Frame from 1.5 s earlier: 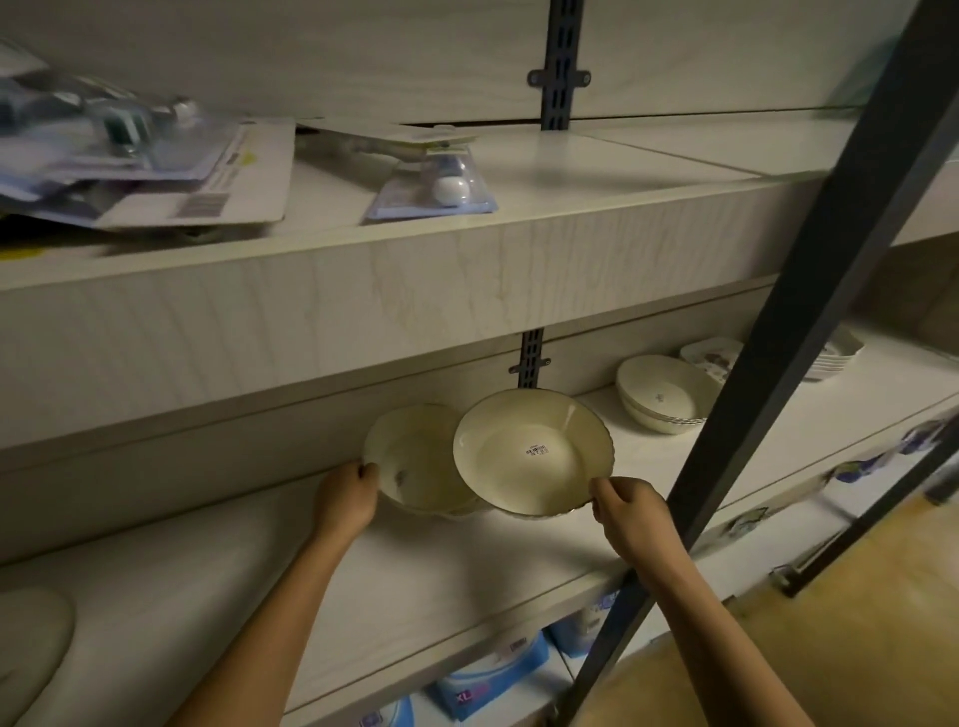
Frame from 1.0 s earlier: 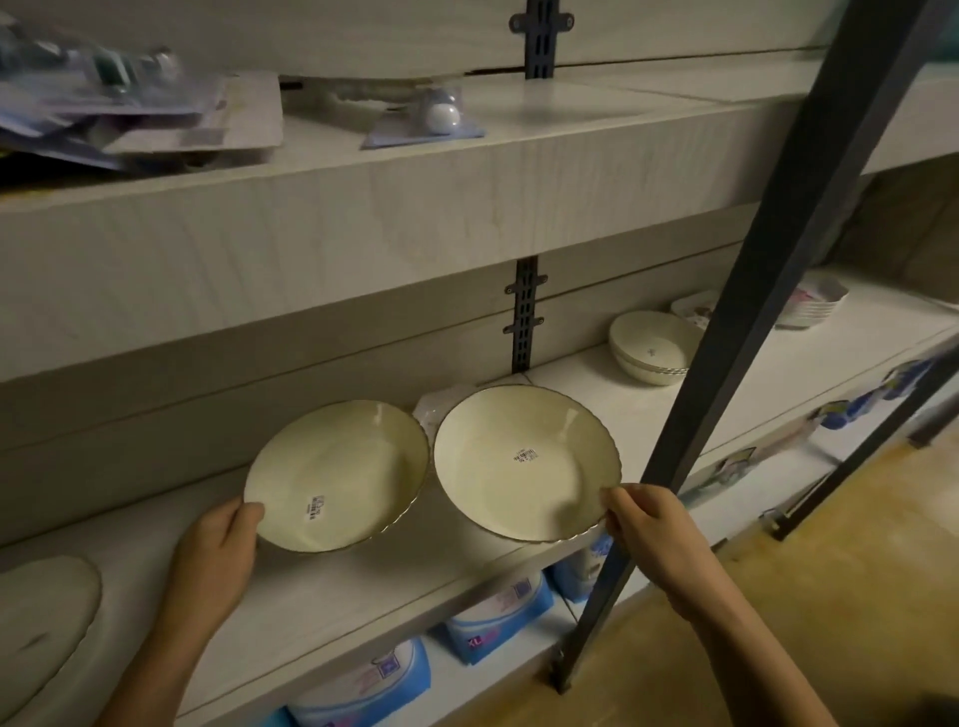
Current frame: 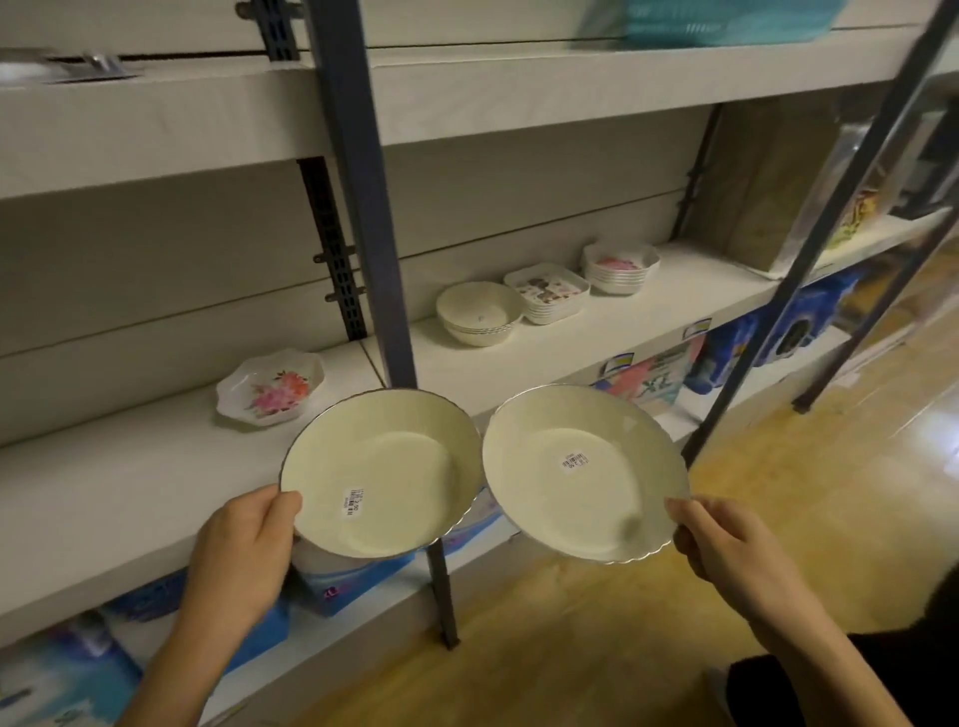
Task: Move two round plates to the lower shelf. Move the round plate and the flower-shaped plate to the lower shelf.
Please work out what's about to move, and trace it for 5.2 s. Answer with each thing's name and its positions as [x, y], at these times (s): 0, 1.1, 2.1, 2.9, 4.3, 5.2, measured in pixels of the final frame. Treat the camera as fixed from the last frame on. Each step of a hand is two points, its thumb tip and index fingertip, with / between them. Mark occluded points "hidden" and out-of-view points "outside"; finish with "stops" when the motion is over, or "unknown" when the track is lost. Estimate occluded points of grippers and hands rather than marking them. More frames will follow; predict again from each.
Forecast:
cream round plate: [584, 472] [574, 263] [517, 270] hidden hidden hidden
cream round plate: [384, 472] [457, 371] [457, 329] [465, 316] [476, 299] [476, 299]
left hand: [303, 487]/[288, 533] [439, 363]/[457, 383] [460, 328]/[485, 336] [478, 307]/[464, 336] [262, 516]/[262, 552] [38, 497]/[27, 523]
right hand: [661, 491]/[679, 543] [607, 283]/[618, 294] [558, 295]/[573, 312] [595, 288]/[602, 305] [374, 458]/[374, 468] [286, 399]/[305, 413]

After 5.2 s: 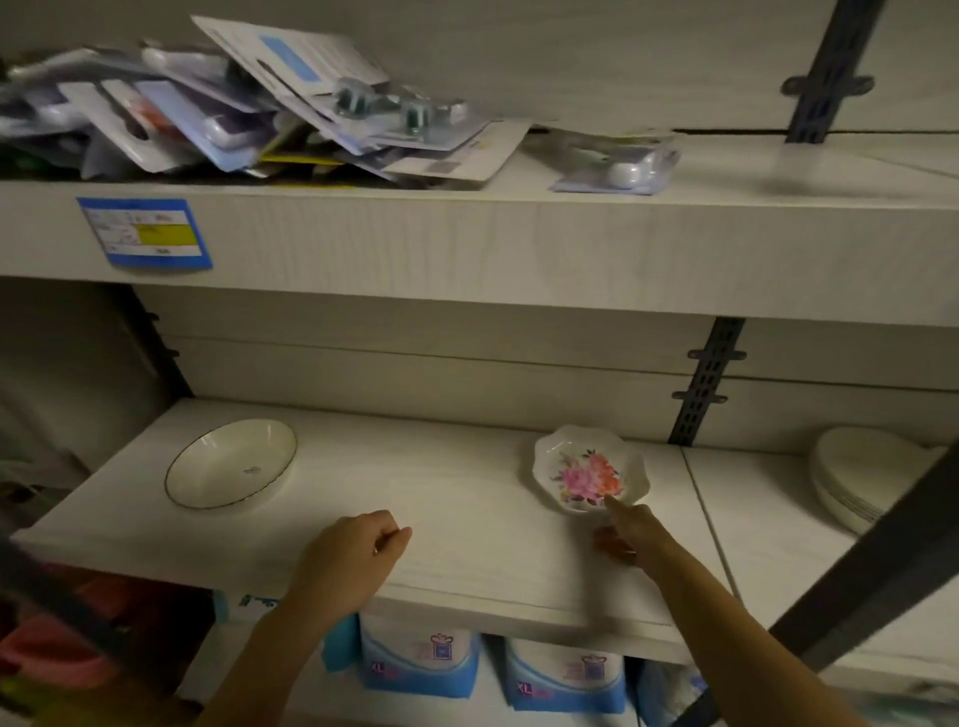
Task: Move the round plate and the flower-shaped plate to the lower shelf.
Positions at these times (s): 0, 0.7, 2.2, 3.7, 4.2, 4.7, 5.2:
cream round plate: [231, 463] [222, 462] [578, 630] outside [885, 465] [891, 471] [919, 479]
flower-shaped plate with floral print: [590, 469] [421, 472] outside outside outside outside outside
left hand: [408, 524]/[397, 551] [185, 491]/[178, 502] [482, 606]/[494, 598] [947, 570]/[937, 564] [892, 502]/[870, 499] [872, 500]/[898, 503] outside
right hand: [601, 496]/[608, 516] [460, 501]/[439, 511] outside outside outside outside outside

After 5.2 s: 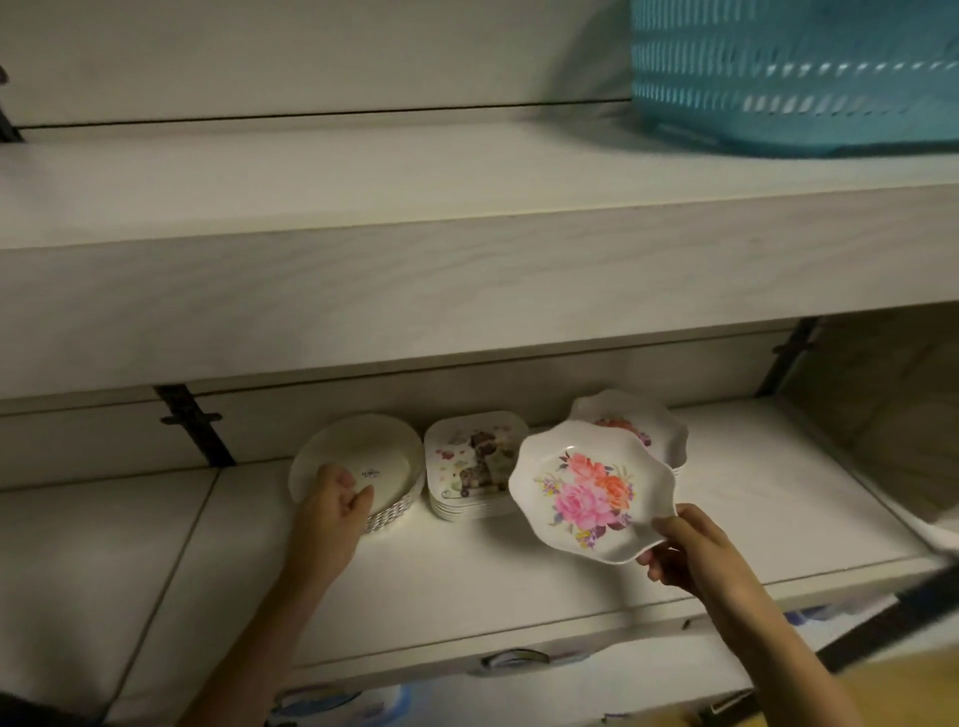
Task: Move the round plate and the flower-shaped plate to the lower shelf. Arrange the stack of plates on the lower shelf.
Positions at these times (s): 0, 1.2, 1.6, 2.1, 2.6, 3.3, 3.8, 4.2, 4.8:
flower-shaped plate with floral print: [592, 492] [632, 430] [631, 434] [631, 434] [647, 454] [688, 492] [700, 497] stops
stack of flower-shaped plates: [635, 424] [635, 424] [635, 424] [635, 424] [649, 486] [689, 525] [697, 522] stops
left hand: [368, 490]/[353, 488] [520, 480]/[521, 484] [550, 467]/[551, 468] [583, 432]/[562, 410] [595, 461]/[578, 432] [638, 505]/[603, 463] [624, 506]/[596, 487] [458, 518]/[457, 534] [443, 496]/[448, 489]
right hand: [655, 520]/[642, 525] [664, 441]/[678, 439] [693, 441]/[698, 432] [677, 422]/[668, 400] [704, 448]/[684, 429] [744, 481]/[723, 463] [762, 475]/[754, 449] [610, 468]/[597, 453] [528, 481]/[526, 467]

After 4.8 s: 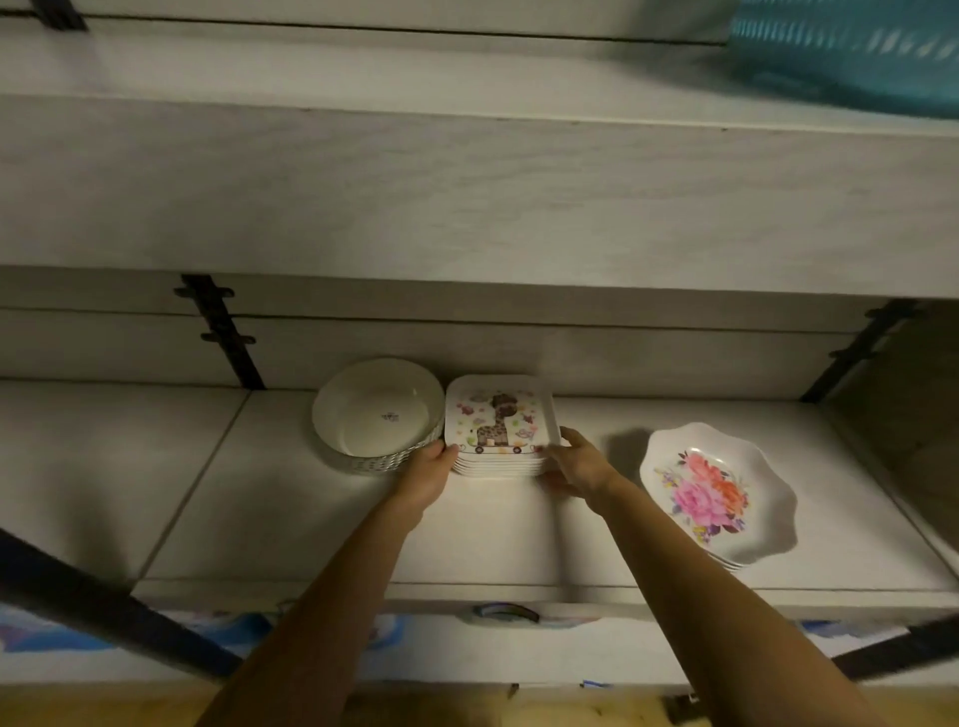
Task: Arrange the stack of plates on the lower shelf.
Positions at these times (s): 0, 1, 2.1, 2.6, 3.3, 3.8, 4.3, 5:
cream round plate: [378, 408] [378, 408] [378, 408] [376, 407] [326, 461] [319, 489] stops
stack of square giraffe plates: [501, 424] [510, 495] [499, 503] [499, 503] [499, 503] [499, 503] [499, 503] [511, 503]
stack of cream round plates: [379, 435] [379, 435] [379, 435] [375, 435] [323, 493] [316, 523] stops
left hand: [456, 449]/[461, 444] [452, 535]/[466, 528] [310, 431]/[306, 436] [318, 426]/[332, 418] [267, 502]/[259, 510] [260, 534]/[264, 530] [320, 521]/[306, 482] [451, 537]/[458, 522]
right hand: [542, 449]/[542, 435] [559, 535]/[564, 505] [415, 434]/[432, 425] [415, 436]/[440, 418] [384, 491]/[409, 444] [378, 516]/[407, 464] [522, 509]/[516, 501] [567, 537]/[559, 517]

